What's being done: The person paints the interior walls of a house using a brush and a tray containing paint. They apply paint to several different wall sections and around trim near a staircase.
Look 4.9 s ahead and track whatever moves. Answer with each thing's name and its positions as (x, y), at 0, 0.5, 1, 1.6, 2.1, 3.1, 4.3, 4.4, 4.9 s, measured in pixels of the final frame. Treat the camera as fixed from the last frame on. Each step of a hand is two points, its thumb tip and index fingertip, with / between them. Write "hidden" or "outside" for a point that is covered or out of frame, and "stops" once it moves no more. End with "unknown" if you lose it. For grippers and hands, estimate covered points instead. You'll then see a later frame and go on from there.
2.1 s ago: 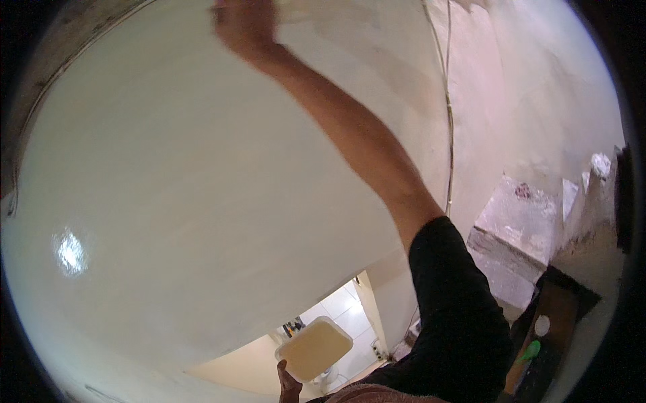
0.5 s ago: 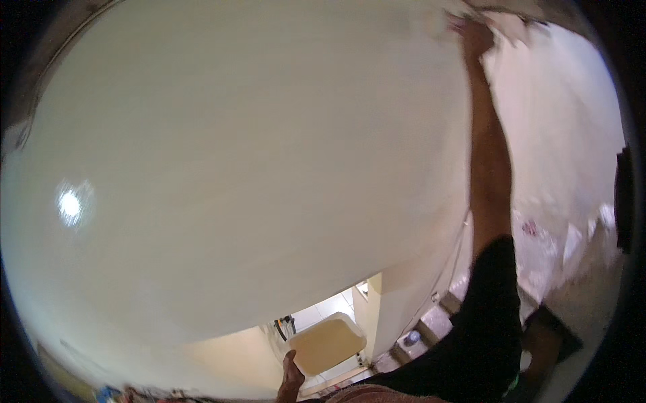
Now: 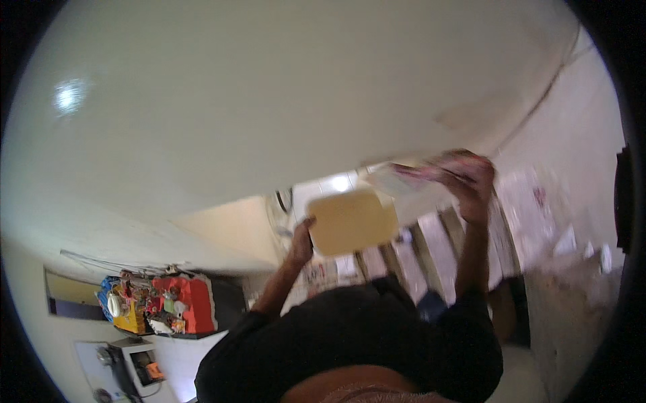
rectangular plastic paint tray: (351, 221) (355, 229) (360, 226) (369, 224) (372, 225) (378, 218) (373, 214) (371, 212) (365, 206)
pink-handled paintbrush: (414, 174) (361, 212) (363, 214) (393, 218) (403, 216) (418, 230) (485, 116) hidden hidden
left hand: (311, 220)/(325, 216) (324, 218)/(334, 219) (331, 216)/(341, 216) (339, 211)/(350, 214) (340, 209)/(351, 211) (345, 202)/(354, 206) (340, 200)/(350, 200) (336, 199)/(345, 201) (329, 200)/(337, 198)
right hand: (441, 173)/(440, 169) (366, 219)/(358, 208) (372, 227)/(369, 212) (398, 228)/(400, 220) (409, 222)/(412, 213) (424, 233)/(426, 223) (514, 119)/(515, 127) unknown

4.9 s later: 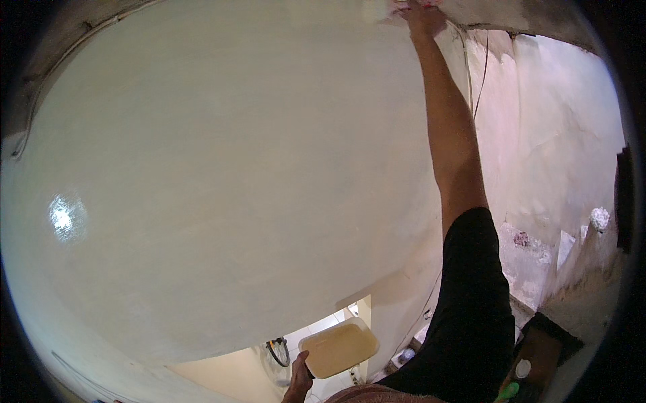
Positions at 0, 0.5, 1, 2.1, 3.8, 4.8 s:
pink-handled paintbrush: (394, 7) outside (430, 18) (428, 30) (373, 12) (390, 31)
right hand: outside/(405, 4) outside (429, 21)/(433, 24) (426, 24)/(432, 30) outside/(402, 1) (411, 14)/(412, 20)

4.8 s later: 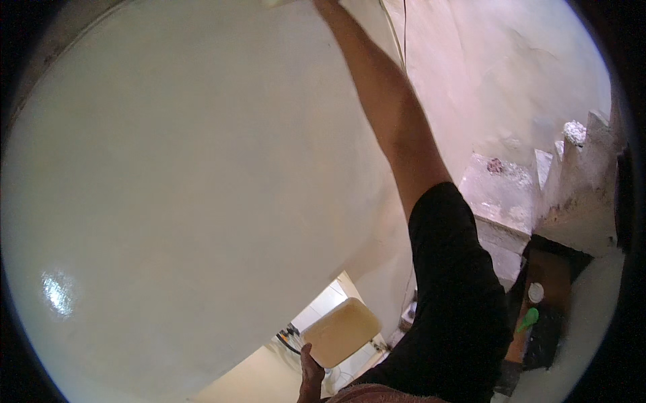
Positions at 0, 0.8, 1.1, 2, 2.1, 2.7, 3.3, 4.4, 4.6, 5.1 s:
rectangular plastic paint tray: (340, 332) (331, 350) (334, 352) (333, 358) (331, 359) (334, 357) (334, 362) (333, 357) (331, 351) (329, 346)
pink-handled paintbrush: (275, 2) (354, 301) (335, 325) (321, 361) (319, 357) (316, 362) (307, 374) (333, 341) (339, 324) (344, 329)
left hand: (302, 348)/(313, 340) (297, 357)/(310, 351) (299, 359)/(311, 352) (306, 367)/(317, 361) (305, 367)/(315, 359) (301, 367)/(315, 361) (292, 366)/(306, 363) (301, 364)/(311, 359) (298, 357)/(310, 350) (294, 354)/(309, 347)
right hand: outside (369, 291)/(368, 288) (338, 325)/(343, 322) (328, 364)/(321, 361) (329, 361)/(321, 357) (326, 367)/(317, 363) (317, 377)/(313, 372) (346, 329)/(348, 333) (357, 311)/(356, 313) (359, 315)/(357, 318)

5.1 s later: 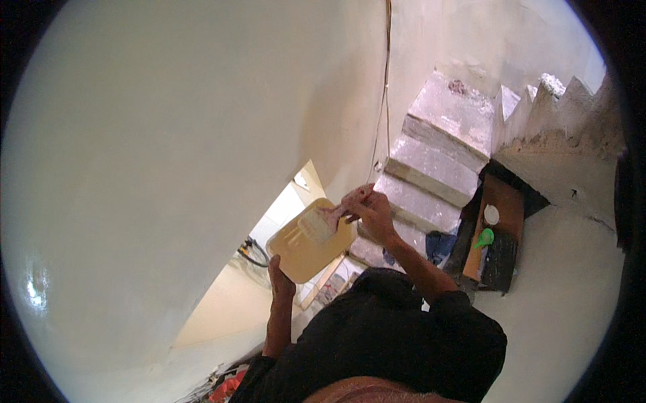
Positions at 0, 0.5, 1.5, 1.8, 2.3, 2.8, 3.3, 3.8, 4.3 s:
rectangular plastic paint tray: (311, 242) (312, 245) (309, 231) (305, 226) (301, 234) (295, 233) (299, 220) (302, 220) (304, 215)
pink-handled paintbrush: (331, 217) (323, 219) (323, 198) (320, 132) hidden hidden hidden hidden hidden
left hand: (274, 255)/(288, 245) (274, 258)/(287, 247) (275, 245)/(285, 235) (272, 243)/(281, 232) (276, 254)/(282, 245) (269, 251)/(279, 241) (274, 231)/(284, 224) (274, 229)/(284, 222) (274, 224)/(283, 217)
right hand: (349, 200)/(345, 204) (330, 210)/(331, 212) (346, 177)/(341, 182) (354, 103)/(348, 105) unknown

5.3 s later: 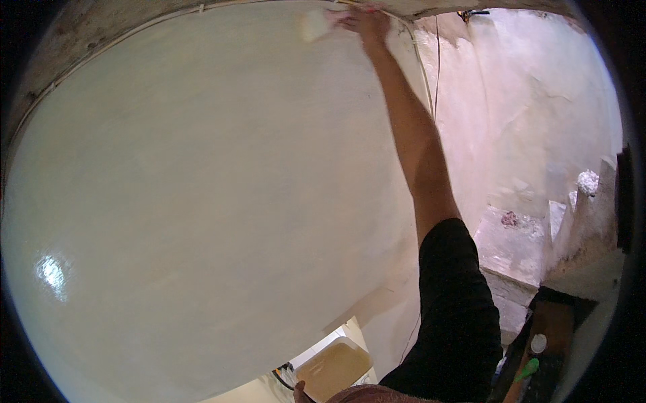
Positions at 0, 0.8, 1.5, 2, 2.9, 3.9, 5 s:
rectangular plastic paint tray: (333, 369) (322, 389) outside outside outside outside outside
pink-handled paintbrush: (331, 19) (315, 128) (280, 383) outside outside outside outside
left hand: (300, 376)/(309, 370) (295, 402)/(304, 397) outside outside outside outside outside
right hand: (356, 14)/(354, 16) (366, 135)/(357, 120) (284, 373)/(282, 370) outside outside outside outside

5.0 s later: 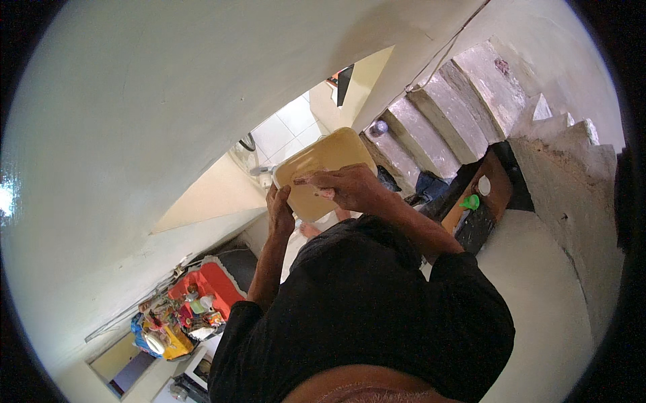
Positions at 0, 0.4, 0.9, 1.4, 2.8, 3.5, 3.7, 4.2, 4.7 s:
rectangular plastic paint tray: (321, 169) (314, 180) (327, 176) (342, 152) (366, 140) (363, 140) (366, 147) (365, 146) (365, 142)
pink-handled paintbrush: (310, 184) (331, 163) (357, 152) (392, 128) (407, 114) (408, 151) (401, 123) (422, 119) (414, 161)
left hand: (286, 187)/(291, 173) (281, 187)/(288, 175) (292, 189)/(295, 173) (308, 161)/(312, 152) (327, 136)/(337, 134) (325, 139)/(335, 136) (325, 143)/(335, 140) (324, 143)/(335, 143) (327, 142)/(335, 137)
right hand: (323, 192)/(309, 178) (335, 169)/(337, 160) (368, 144)/(369, 149) (412, 121)/(410, 126) (414, 130)/(414, 113) (416, 156)/(413, 140) (411, 133)/(410, 120) (429, 133)/(431, 120) (424, 169)/(418, 154)

